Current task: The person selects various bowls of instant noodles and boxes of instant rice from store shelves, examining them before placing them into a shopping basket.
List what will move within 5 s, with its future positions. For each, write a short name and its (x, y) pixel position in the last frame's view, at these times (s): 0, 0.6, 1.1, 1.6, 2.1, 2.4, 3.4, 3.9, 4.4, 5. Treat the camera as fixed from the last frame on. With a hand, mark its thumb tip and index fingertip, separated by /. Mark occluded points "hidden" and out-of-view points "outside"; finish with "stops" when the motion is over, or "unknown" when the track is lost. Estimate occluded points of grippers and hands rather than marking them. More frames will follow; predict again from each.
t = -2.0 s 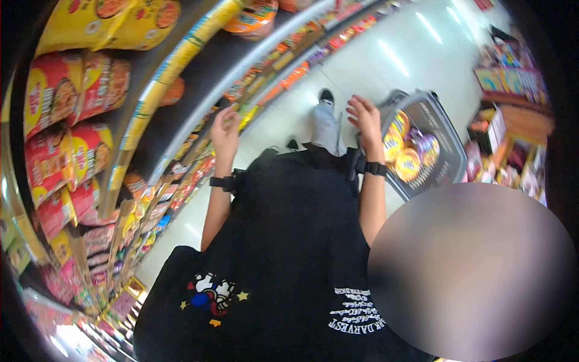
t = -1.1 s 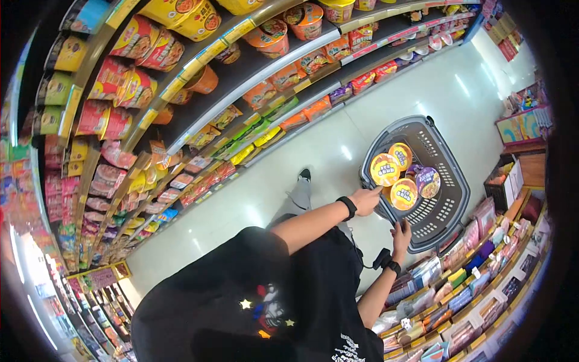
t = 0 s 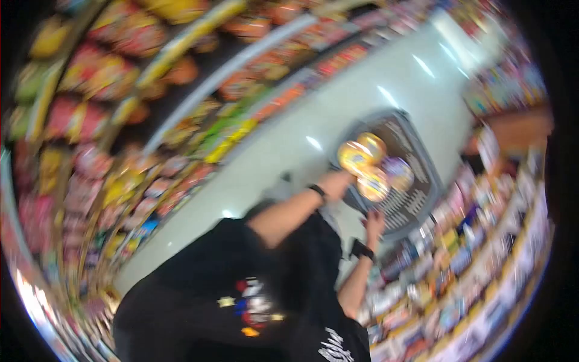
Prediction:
gray shopping basket: (389, 174) (355, 197) (317, 229) (301, 234) stops
orange noodle bowl: (373, 184) (373, 184) (373, 184) (295, 241) (305, 242) (303, 235) (153, 148) (143, 131) (143, 137) (138, 132)
left hand: (345, 187)/(358, 175) (307, 210)/(315, 199) (284, 237)/(283, 231) (290, 243)/(298, 232) (286, 248)/(290, 237) (269, 248)/(269, 236) (132, 180)/(116, 162) (131, 141)/(125, 135) (138, 140)/(136, 135) (144, 144)/(141, 137)
right hand: (370, 211)/(375, 209) (339, 231)/(345, 231) (307, 253)/(311, 249) (294, 251)/(293, 250) (310, 262)/(310, 258) (299, 269)/(310, 259) (135, 164)/(142, 151) (136, 122)/(137, 120) (147, 124)/(148, 117) (143, 119)/(152, 108)

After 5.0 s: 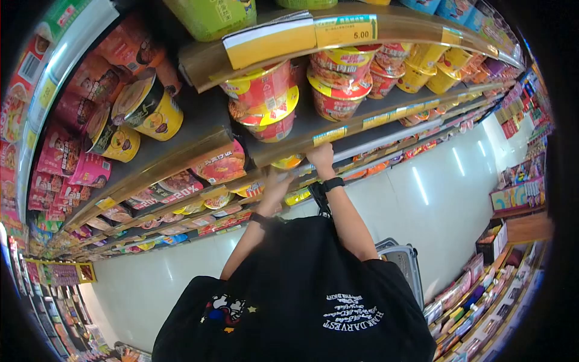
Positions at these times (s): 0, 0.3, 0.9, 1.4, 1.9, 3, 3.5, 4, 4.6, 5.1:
orange noodle bowl: (378, 280) (378, 280) (378, 280) (371, 281) (361, 278) (358, 175) (331, 150) stops
left hand: (292, 174)/(281, 162) (290, 205)/(285, 193) (315, 259)/(316, 247) (376, 293)/(377, 283) (368, 279)/(367, 265) (337, 189)/(338, 176) (329, 159)/(328, 153) (338, 143)/(332, 139) (343, 151)/(327, 145) (324, 150)/(315, 144)
right hand: (303, 147)/(313, 140) (321, 175)/(330, 168) (356, 256)/(357, 251) (380, 293)/(381, 288) (371, 290)/(369, 289) (365, 194)/(379, 181) (337, 148)/(344, 134) (344, 135)/(341, 134) (338, 138)/(337, 132) (341, 141)/(339, 137)

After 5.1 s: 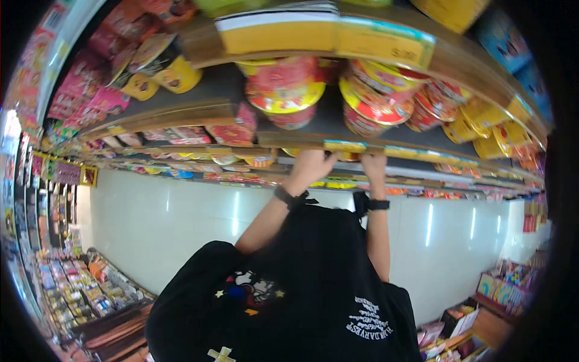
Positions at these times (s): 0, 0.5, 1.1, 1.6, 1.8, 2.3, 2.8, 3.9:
orange noodle bowl: (328, 289) (328, 289) (328, 289) (328, 289) (328, 289) (324, 278) (350, 306) (391, 158)
left hand: (337, 156)/(331, 146) (319, 164)/(321, 150) (324, 240)/(335, 232) (341, 295)/(347, 289) (336, 309)/(336, 304) (328, 278)/(331, 268) (358, 308)/(367, 301) (382, 188)/(384, 159)
right hand: (361, 153)/(362, 149) (371, 160)/(385, 153) (338, 308)/(340, 304) (335, 304)/(333, 300) (328, 298)/(325, 294) (322, 287)/(319, 287) (337, 306)/(336, 303) (384, 178)/(412, 167)

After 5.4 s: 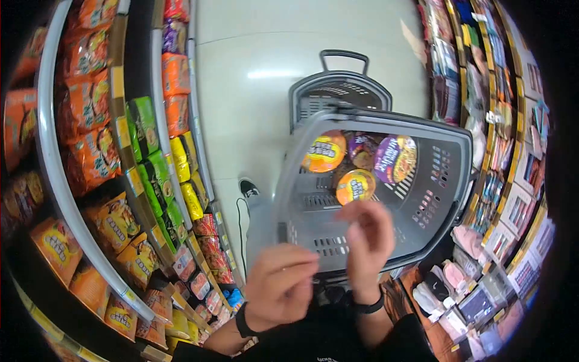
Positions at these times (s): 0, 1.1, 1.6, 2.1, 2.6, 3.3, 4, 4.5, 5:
purple noodle bowl: (395, 159) (381, 179) (188, 279) (15, 234) (19, 215) (23, 199) (28, 184) stops
purple noodle bowl: (362, 149) (362, 149) (362, 149) (362, 149) (362, 149) (362, 149) (375, 130) (383, 135) (421, 175)
left hand: (308, 274)/(310, 261) (385, 232)/(355, 191) (190, 358)/(120, 348) unknown
right hand: (346, 230)/(356, 204) (390, 213)/(398, 191) (268, 317)/(275, 271) unknown

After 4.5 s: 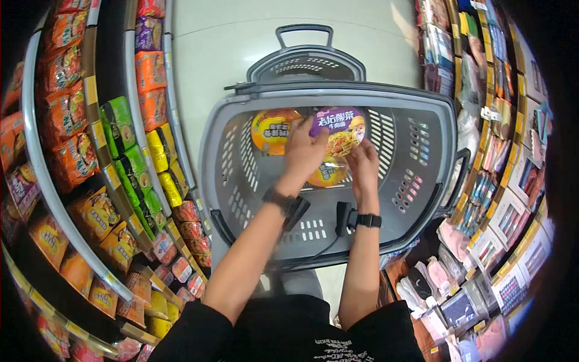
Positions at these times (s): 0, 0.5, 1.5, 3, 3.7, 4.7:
purple noodle bowl: (338, 130) (335, 192) hidden hidden hidden hidden
left hand: (327, 131)/(313, 119) (314, 271)/(295, 227) unknown
right hand: (355, 145)/(357, 138) (376, 239)/(401, 207) unknown

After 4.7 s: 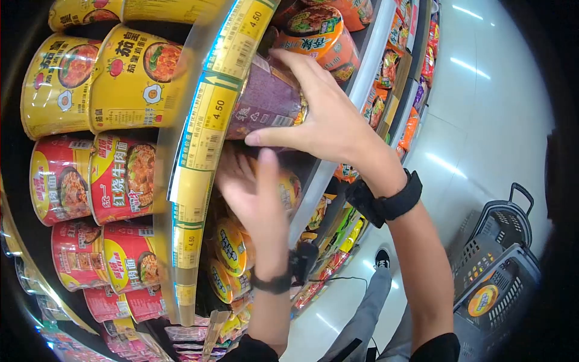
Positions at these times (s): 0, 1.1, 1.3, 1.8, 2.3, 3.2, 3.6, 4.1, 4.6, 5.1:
orange noodle bowl: (482, 300) (482, 300) (482, 300) (482, 300) (483, 300) (469, 333) outside (226, 343) (202, 328) (217, 314)
left hand: (267, 153)/(217, 135) (410, 304)/(408, 271) (435, 323)/(443, 301) (503, 311)/(500, 298) (488, 298)/(488, 291) outside/(444, 359) outside outside/(207, 346) (215, 351)/(184, 336) (214, 324)/(215, 303)
right hand: (259, 135)/(280, 55) (450, 292)/(474, 258) (470, 316)/(491, 286) (508, 314)/(514, 308) (489, 305)/(493, 300) unknown

